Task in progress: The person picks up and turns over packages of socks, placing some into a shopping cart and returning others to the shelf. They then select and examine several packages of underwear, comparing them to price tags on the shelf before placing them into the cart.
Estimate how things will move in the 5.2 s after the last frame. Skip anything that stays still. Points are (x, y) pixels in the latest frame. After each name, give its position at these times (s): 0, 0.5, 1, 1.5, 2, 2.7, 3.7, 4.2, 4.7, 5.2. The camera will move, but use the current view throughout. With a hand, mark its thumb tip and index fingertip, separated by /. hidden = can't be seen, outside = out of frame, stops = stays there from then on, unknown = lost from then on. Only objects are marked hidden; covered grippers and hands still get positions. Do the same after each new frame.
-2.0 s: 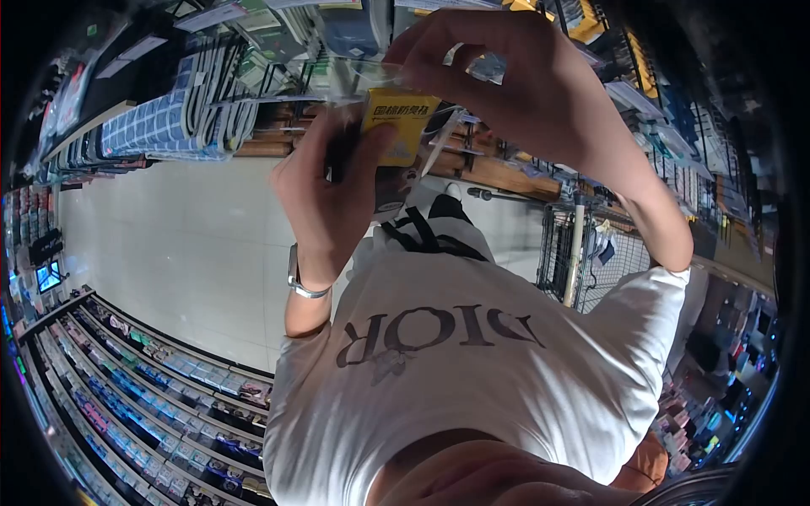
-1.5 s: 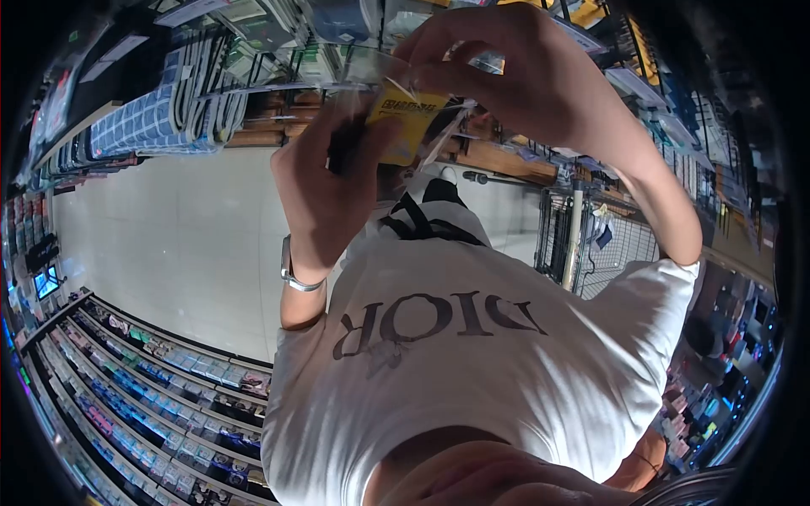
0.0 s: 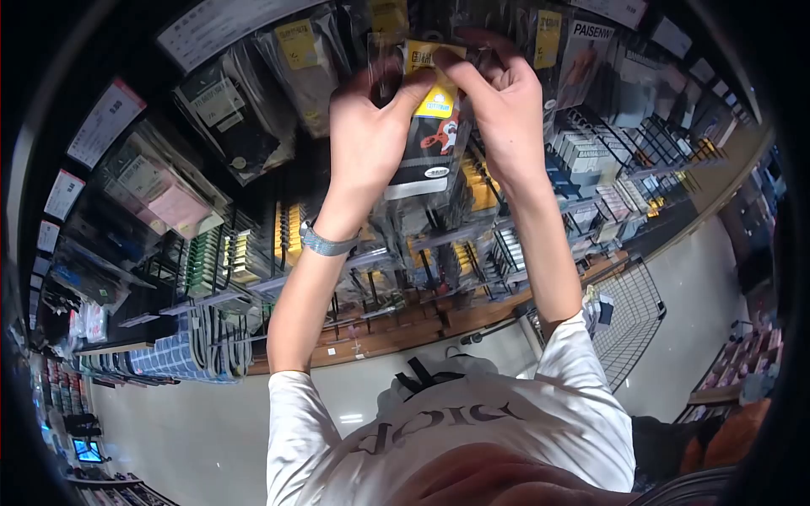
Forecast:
black cartoon sock pack with yellow label: (425, 126) (424, 76) (418, 88) (406, 85) (398, 61) (398, 61) (398, 61) hidden hidden hidden
black sock pack with yellow label: hidden hidden hidden hidden hidden (579, 329) (579, 329) (579, 329) (454, 370) (445, 387)
wire shopping cart: (614, 319) (614, 319) (614, 319) (614, 319) (614, 319) (596, 338) (537, 395) (491, 391) stops
left hand: (431, 75)/(419, 69) (424, 18)/(418, 24) (432, 38)/(418, 34) (402, 30)/(397, 35) (452, 187)/(453, 164) (538, 364)/(534, 358) (437, 425)/(430, 426) (462, 389)/(461, 393) (446, 386)/(435, 377) (425, 403)/(422, 389)
right hand: (449, 58)/(447, 45) (438, 2)/outside outside outside (547, 291)/(545, 287) (539, 397)/(547, 399) (452, 472)/(460, 474) (495, 425)/(487, 424) (451, 386)/(443, 383) (453, 393)/(439, 390)

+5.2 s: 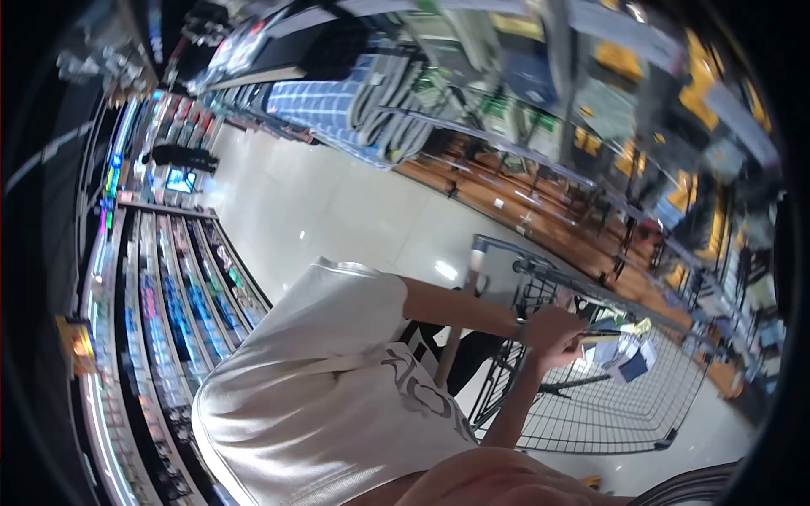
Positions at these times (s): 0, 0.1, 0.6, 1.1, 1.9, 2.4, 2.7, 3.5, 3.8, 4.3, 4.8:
black sock pack with yellow label: (590, 338) (570, 337) (356, 245) (189, 377) (163, 370) (204, 398) (203, 465) outside outside outside outside
wire shopping cart: (595, 373) (595, 373) (595, 373) (572, 368) (503, 344) (429, 266) stops
left hand: (571, 342)/(581, 322) (533, 346)/(540, 328) (268, 254)/(283, 231) (217, 347)/(227, 340) (169, 344)/(178, 339) (164, 398)/(173, 396) (166, 448)/(178, 452) outside outside outside outside
right hand: (581, 348)/(576, 333) (566, 353)/(561, 327) (327, 275)/(330, 258) (410, 398)/(425, 393) (340, 330)/(353, 319) (197, 412)/(207, 397) (196, 505)/(202, 482) outside unknown

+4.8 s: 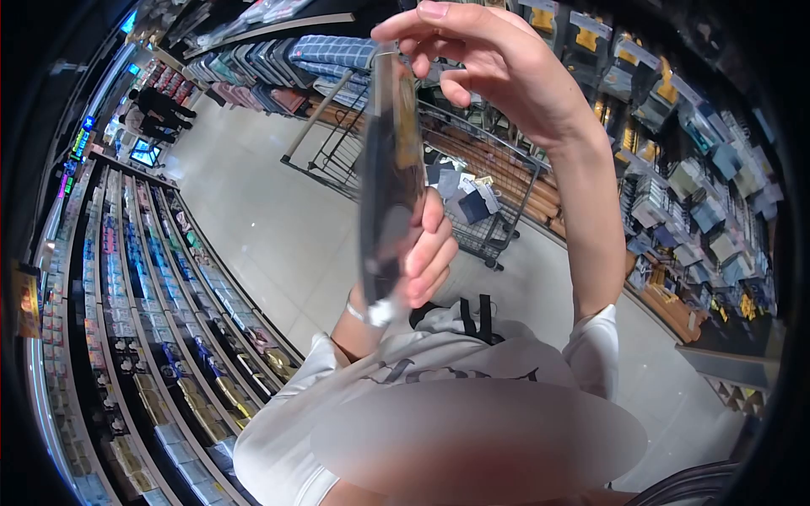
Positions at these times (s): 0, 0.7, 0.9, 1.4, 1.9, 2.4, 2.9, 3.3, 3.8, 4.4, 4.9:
black sock pack with yellow label: (390, 177) (528, 236) (554, 244) (661, 112) (681, 3) outside hidden hidden hidden hidden hidden
wire shopping cart: (411, 171) (411, 171) (411, 171) (411, 171) (411, 171) (411, 171) (411, 171) (439, 171) (421, 172) (410, 166) (410, 166)
left hand: (402, 210)/(419, 226) (523, 243)/(531, 266) (525, 233)/(537, 243) (656, 113)/(656, 109) unknown
right hand: (429, 25)/(391, 29) (576, 200)/(571, 199) (607, 235)/(604, 232) (673, 102)/(674, 97) unknown

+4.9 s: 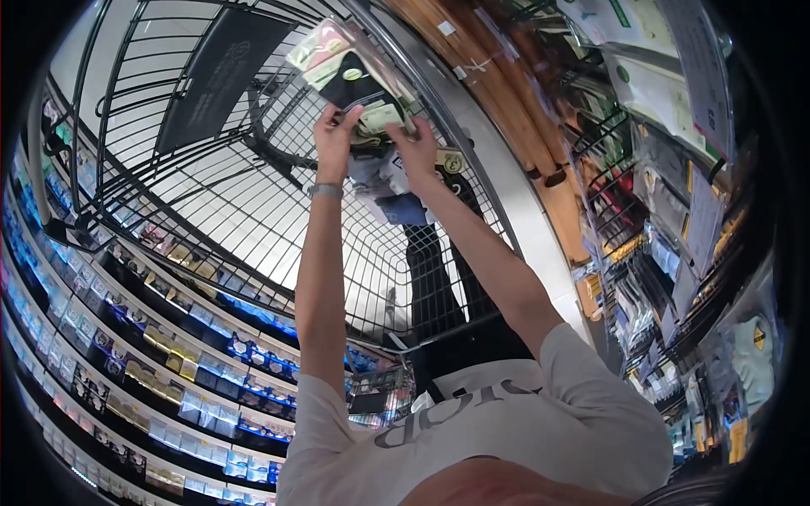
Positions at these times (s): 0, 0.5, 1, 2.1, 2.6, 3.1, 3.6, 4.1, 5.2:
wire shopping cart: (304, 164) (304, 164) (304, 164) (304, 164) (304, 164) (272, 169) (225, 165) (153, 156) hidden
pink sock pack with green header: (339, 66) (275, 208) (371, 496) outside outside (490, 272) (431, 263) (305, 211) (104, 41)
black sock pack with green header: (361, 89) (309, 228) (347, 441) outside (417, 481) hidden hidden hidden hidden
left hand: (359, 110)/(355, 110) (315, 271)/(300, 254) outside/(329, 481) outside (349, 401)/(287, 402) (362, 331)/(354, 324) (312, 320)/(307, 311) (223, 294)/(226, 284) (75, 160)/(85, 156)
right hand: (388, 125)/(405, 117) (385, 271)/(394, 205) (394, 492)/(380, 482) outside outside (491, 311)/(525, 256) (437, 301)/(483, 249) (312, 251)/(353, 205) (96, 64)/(130, 6)

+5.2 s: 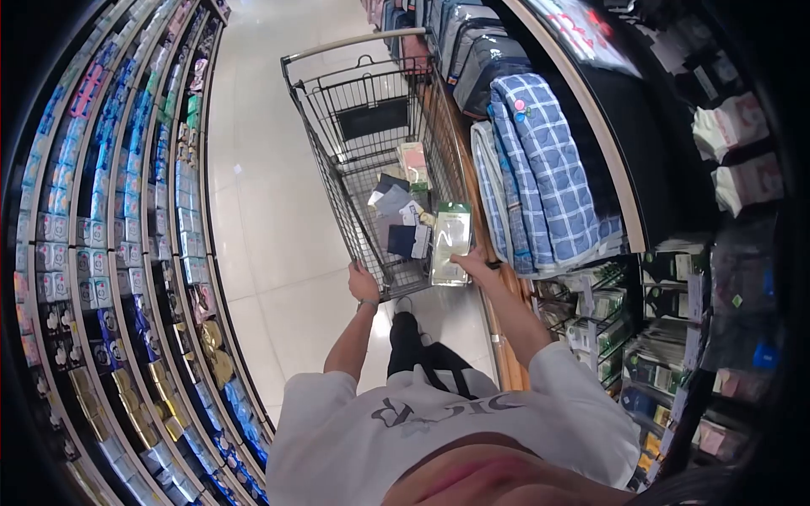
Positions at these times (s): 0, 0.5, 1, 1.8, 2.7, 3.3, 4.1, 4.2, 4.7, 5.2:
wire shopping cart: (380, 171) (402, 145) (423, 159) stops
pink sock pack with green header: (451, 244) (468, 227) (583, 218) (684, 282) (678, 280) (653, 283) (710, 277) (704, 266) (681, 276) (653, 232)
black sock pack with green header: hidden hidden (535, 212) (666, 330) (687, 278) (621, 268) (725, 301) (720, 286) (681, 290) (617, 212)
left hand: (360, 261)/(359, 264) (409, 234)/(405, 234) (529, 260)/(556, 226) (643, 352)/(643, 301) (662, 343)/(668, 247) (619, 356)/(627, 272) (694, 314)/(691, 297) (688, 310)/(687, 277) (653, 359)/(672, 265) (626, 287)/(612, 231)
right hand: (449, 259)/(472, 248) (465, 250)/(480, 223) (592, 278)/(604, 209) (681, 310)/(688, 257) (637, 356)/(657, 344) (652, 353)/(659, 357) (669, 353)/(688, 349) (666, 354)/(686, 353) (687, 312)/(704, 304) (656, 306)/(682, 255)

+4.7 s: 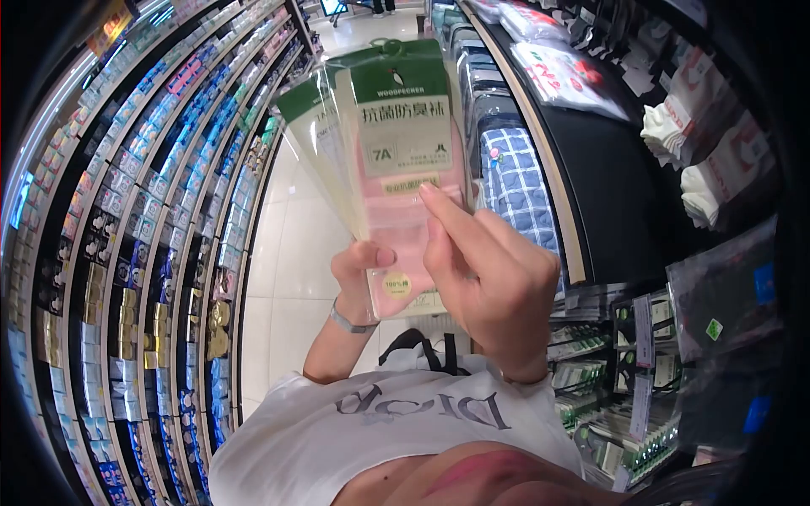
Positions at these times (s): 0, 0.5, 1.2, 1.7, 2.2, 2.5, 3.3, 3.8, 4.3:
pink sock pack with green header: (405, 177) (470, 189) (517, 374) (517, 483) outside outside outside outside outside
black sock pack with green header: (323, 152) (408, 167) (516, 357) (517, 440) (492, 492) outside (473, 472) (476, 485) (519, 502)
left hand: (371, 264)/(428, 185) (444, 249)/(464, 213) (473, 410)/(526, 341) (485, 459)/(508, 452) (444, 503)/(484, 491) outside/(520, 495) (468, 467)/(467, 500) (485, 495)/outside outside/(524, 467)
right hand: (444, 230)/(436, 199) (447, 250)/(504, 205) (497, 374)/(529, 366) (548, 505)/(543, 477) outside outside outside outside outside

